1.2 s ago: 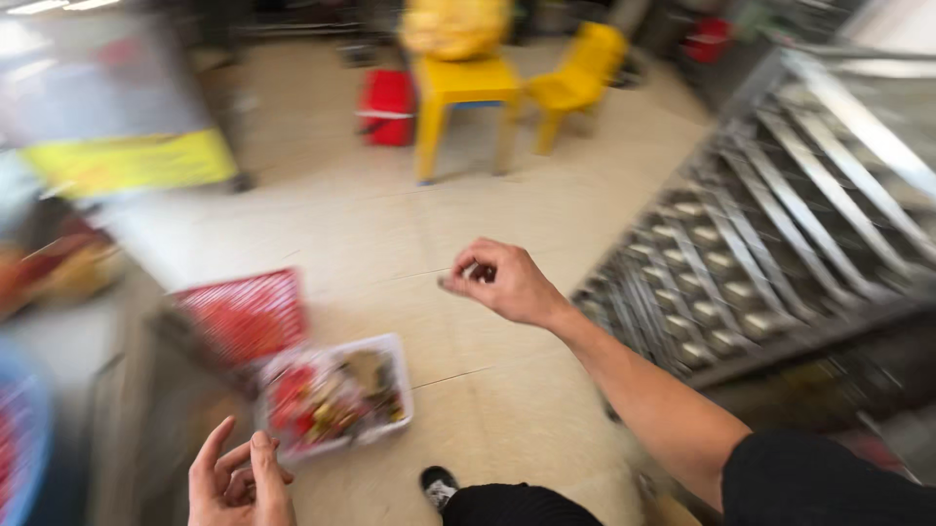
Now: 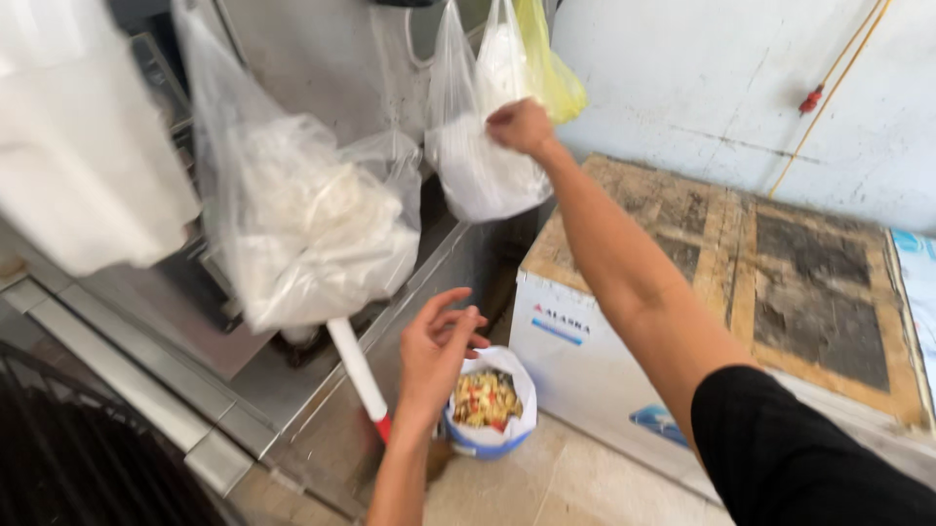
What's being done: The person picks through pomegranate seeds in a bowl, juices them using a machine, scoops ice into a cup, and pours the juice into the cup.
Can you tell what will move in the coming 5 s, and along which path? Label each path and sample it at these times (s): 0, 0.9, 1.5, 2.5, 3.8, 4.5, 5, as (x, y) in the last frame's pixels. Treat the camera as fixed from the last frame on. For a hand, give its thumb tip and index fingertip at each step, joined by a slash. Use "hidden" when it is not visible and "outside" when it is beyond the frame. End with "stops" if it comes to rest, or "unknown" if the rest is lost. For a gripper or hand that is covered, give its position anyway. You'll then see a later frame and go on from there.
large translucent bag of plastic bags: (483, 158) (493, 104) (436, 66) hidden hidden hidden (638, 148)
left hand: (472, 319)/(467, 298) (494, 176)/(464, 195) (474, 192)/(460, 193) outside unknown
right hand: (489, 140)/(493, 129) (463, 161)/(489, 139) (515, 104)/(518, 96) outside unknown

